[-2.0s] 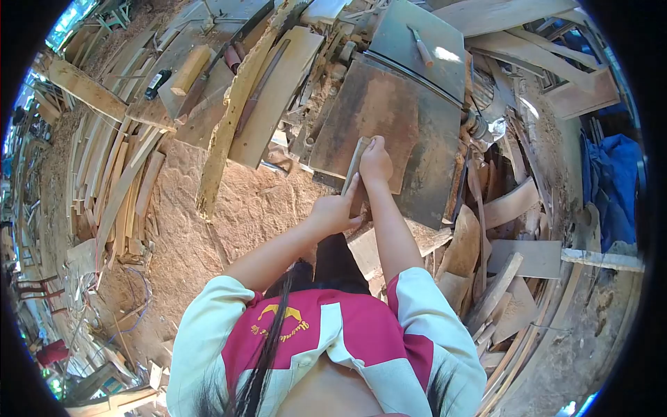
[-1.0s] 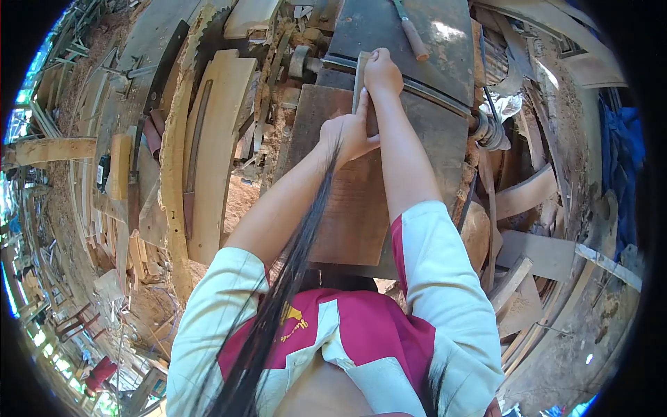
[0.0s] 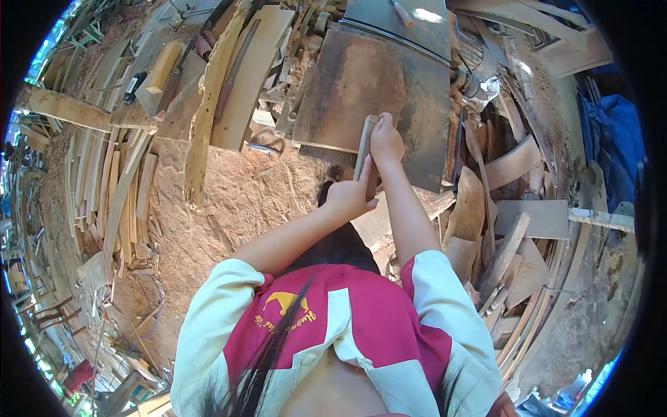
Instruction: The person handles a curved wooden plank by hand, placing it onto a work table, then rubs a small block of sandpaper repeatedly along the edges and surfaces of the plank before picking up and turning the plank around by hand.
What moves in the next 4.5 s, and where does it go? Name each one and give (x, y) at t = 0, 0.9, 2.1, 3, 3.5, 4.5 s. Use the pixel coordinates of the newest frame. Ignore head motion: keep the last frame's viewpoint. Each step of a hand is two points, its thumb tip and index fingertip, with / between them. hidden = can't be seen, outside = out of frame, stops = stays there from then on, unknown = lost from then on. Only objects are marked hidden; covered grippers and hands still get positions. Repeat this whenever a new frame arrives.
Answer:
small sanding block: (367, 151) (383, 83) (379, 124) (393, 82) (393, 43) (370, 131)
left hand: (376, 205)/(364, 156) (398, 123)/(383, 82) (385, 173)/(377, 128) (410, 124)/(396, 85) (410, 69)/(395, 43) (385, 180)/(369, 133)
right hand: (382, 121)/(382, 119) (394, 60)/(393, 61) (393, 98)/(393, 99) (404, 61)/(403, 63) (399, 25)/(399, 28) (382, 101)/(382, 103)

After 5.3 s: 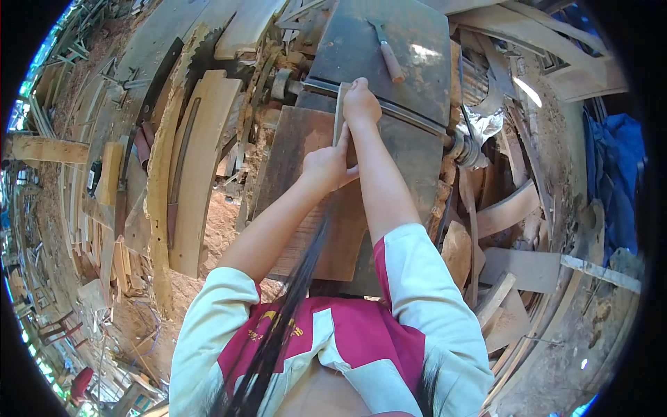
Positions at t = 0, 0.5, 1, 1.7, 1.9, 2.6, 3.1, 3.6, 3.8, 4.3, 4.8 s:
small sanding block: (343, 120) (326, 196) (304, 277) (313, 196) (322, 143) (310, 175) (283, 280) (285, 231) (293, 178) (310, 107) (284, 202)
left hand: (360, 170)/(341, 123) (337, 254)/(325, 204) (319, 324)/(303, 288) (326, 256)/(313, 205) (337, 203)/(324, 150) (318, 235)/(311, 182) (297, 324)/(281, 286) (296, 286)/(284, 239) (303, 238)/(292, 187) (319, 156)/(310, 110) (299, 255)/(280, 208)
right hand: (356, 85)/(358, 89) (345, 155)/(348, 156) (317, 241)/(322, 236) (328, 156)/(333, 157) (339, 106)/(340, 108) (331, 138)/(333, 139) (293, 244)/(300, 240) (301, 191)/(306, 190) (310, 138)/(316, 140) (329, 72)/(330, 76) (299, 159)/(303, 161)

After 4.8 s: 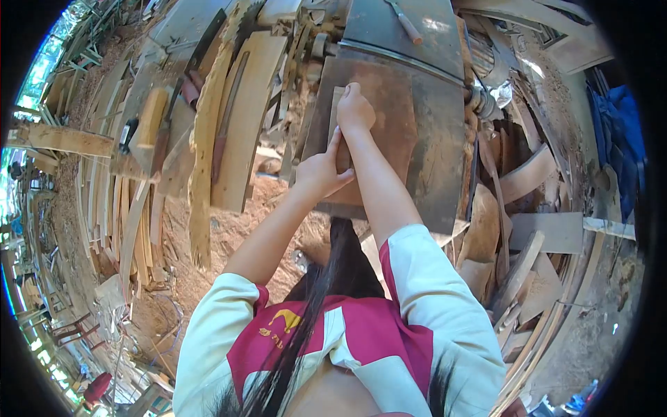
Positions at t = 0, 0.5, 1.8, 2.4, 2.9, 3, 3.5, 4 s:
small sanding block: (337, 125) (322, 193) (332, 86) (310, 196) (310, 167) (312, 152) (325, 73) (331, 80)
left hand: (354, 173)/(335, 127) (340, 248)/(320, 201) (348, 130)/(331, 91) (328, 250)/(310, 204) (326, 225)/(311, 173) (328, 211)/(313, 158) (342, 118)/(326, 77) (346, 122)/(331, 81)
right hand: (348, 89)/(350, 94) (335, 154)/(337, 156) (340, 57)/(344, 61) (322, 158)/(325, 156) (324, 130)/(328, 129) (326, 116)/(329, 117) (337, 49)/(340, 52) (341, 54)/(344, 54)

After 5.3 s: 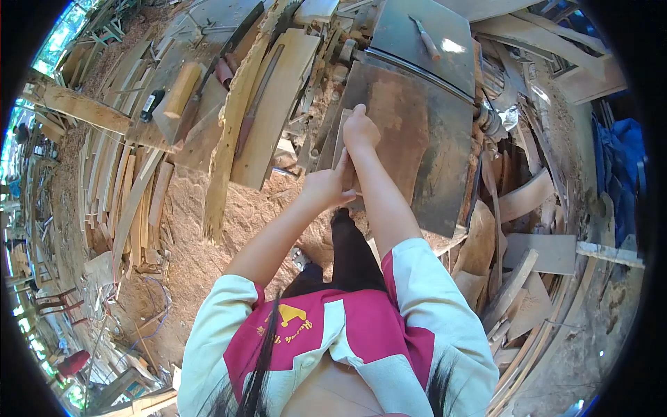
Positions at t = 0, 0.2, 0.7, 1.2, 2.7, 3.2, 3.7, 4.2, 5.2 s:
wide curved brown wooden plank: (376, 131) (376, 131) (376, 131) (376, 131) (382, 126) (410, 114) (481, 130) (473, 139) (483, 120)
small sanding block: (342, 145) (355, 99) (371, 60) (350, 116) (270, 98) stops
left hand: (353, 196)/(344, 146) (366, 147)/(354, 104) (377, 102)/(369, 65) (353, 169)/(337, 122) (320, 128)/(320, 150) (350, 84)/(359, 104) (444, 88)/(469, 145) (440, 138)/(453, 167) (483, 117)/(444, 121)
right hand: (356, 116)/(359, 116) (364, 79)/(367, 80) (376, 45)/(377, 50) (370, 100)/(377, 93) (437, 160)/(423, 180) (470, 135)/(448, 135) (566, 179)/(540, 164) (557, 188)/(535, 170) (576, 184)/(554, 164)

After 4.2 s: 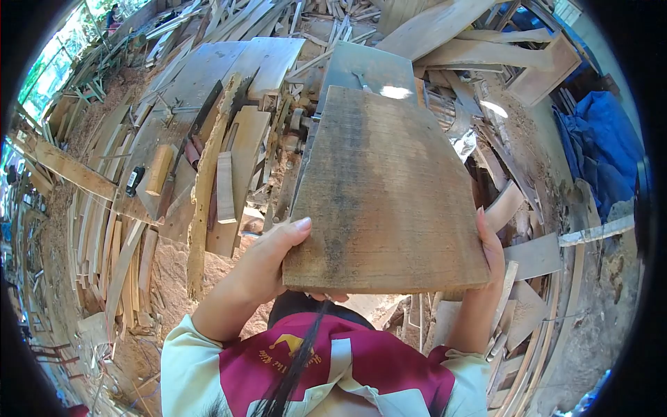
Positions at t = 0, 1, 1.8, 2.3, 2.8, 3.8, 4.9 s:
wide curved brown wooden plank: (384, 193) (384, 178) (380, 167) (381, 175) (388, 175) (378, 182) (366, 155)
left hand: (306, 220)/(342, 230) (306, 210)/(323, 200) (227, 203)/(272, 188) (248, 203)/(287, 206) (311, 221)/(340, 234) (294, 204)/(321, 200) (257, 161)/(304, 185)
right hand: (478, 212)/(454, 201) (492, 204)/(466, 192) (510, 166)/(467, 153) (494, 173)/(462, 164) (489, 200)/(470, 187) (486, 194)/(467, 182) (480, 165)/(461, 165)

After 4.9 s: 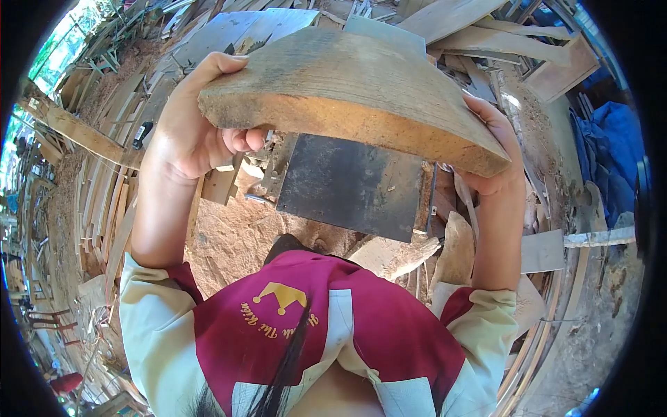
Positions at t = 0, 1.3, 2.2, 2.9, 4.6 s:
wide curved brown wooden plank: (349, 83) (347, 147) (337, 150) stops
left hand: (233, 55)/(276, 85) (293, 158)/(302, 167) (290, 168)/(289, 176) (293, 185)/(279, 182) unknown
right hand: (467, 96)/(446, 96) (385, 165)/(375, 167) (370, 171)/(367, 179) (366, 173)/(380, 165) unknown

